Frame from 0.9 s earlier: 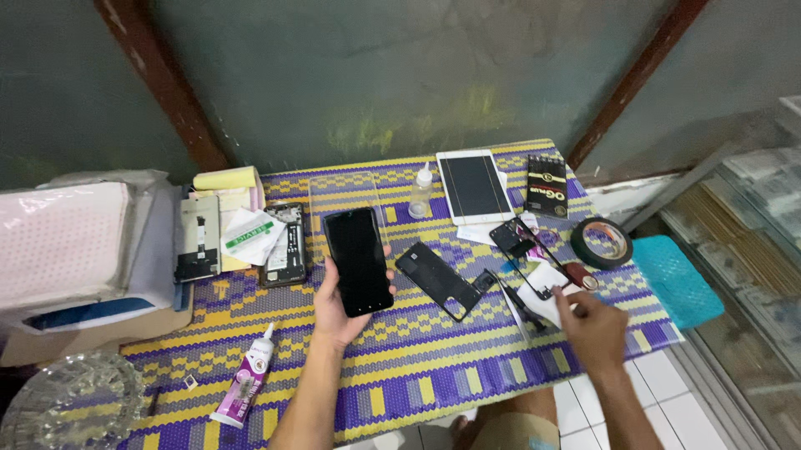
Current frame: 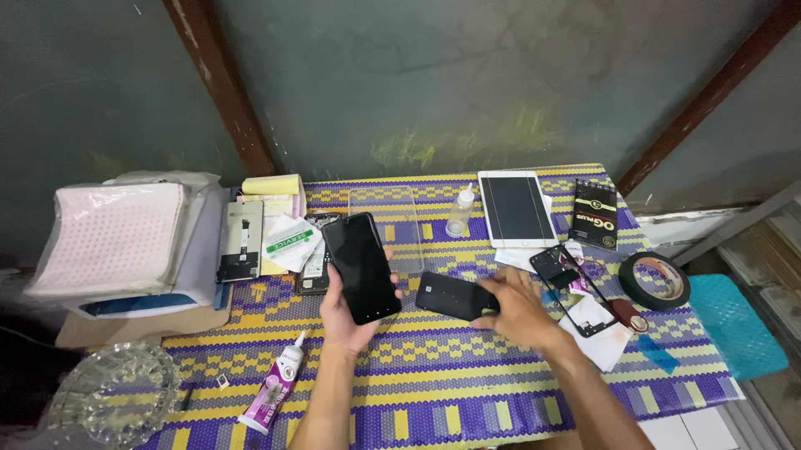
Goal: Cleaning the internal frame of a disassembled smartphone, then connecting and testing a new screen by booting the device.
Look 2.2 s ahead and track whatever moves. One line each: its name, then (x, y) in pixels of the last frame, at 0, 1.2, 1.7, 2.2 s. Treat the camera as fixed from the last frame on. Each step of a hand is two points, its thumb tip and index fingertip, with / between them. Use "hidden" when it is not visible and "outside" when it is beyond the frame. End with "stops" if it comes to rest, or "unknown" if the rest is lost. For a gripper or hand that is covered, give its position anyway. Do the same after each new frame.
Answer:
black smartphone: (362, 267) (377, 272) stops
small black phone component: hidden (528, 290) (533, 301) (538, 312)
left hand: (332, 270)/(379, 250) (348, 272)/(397, 257) stops
right hand: (470, 333)/(477, 287) (527, 311)/(532, 289) (521, 328)/(514, 323) (546, 325)/(550, 323)

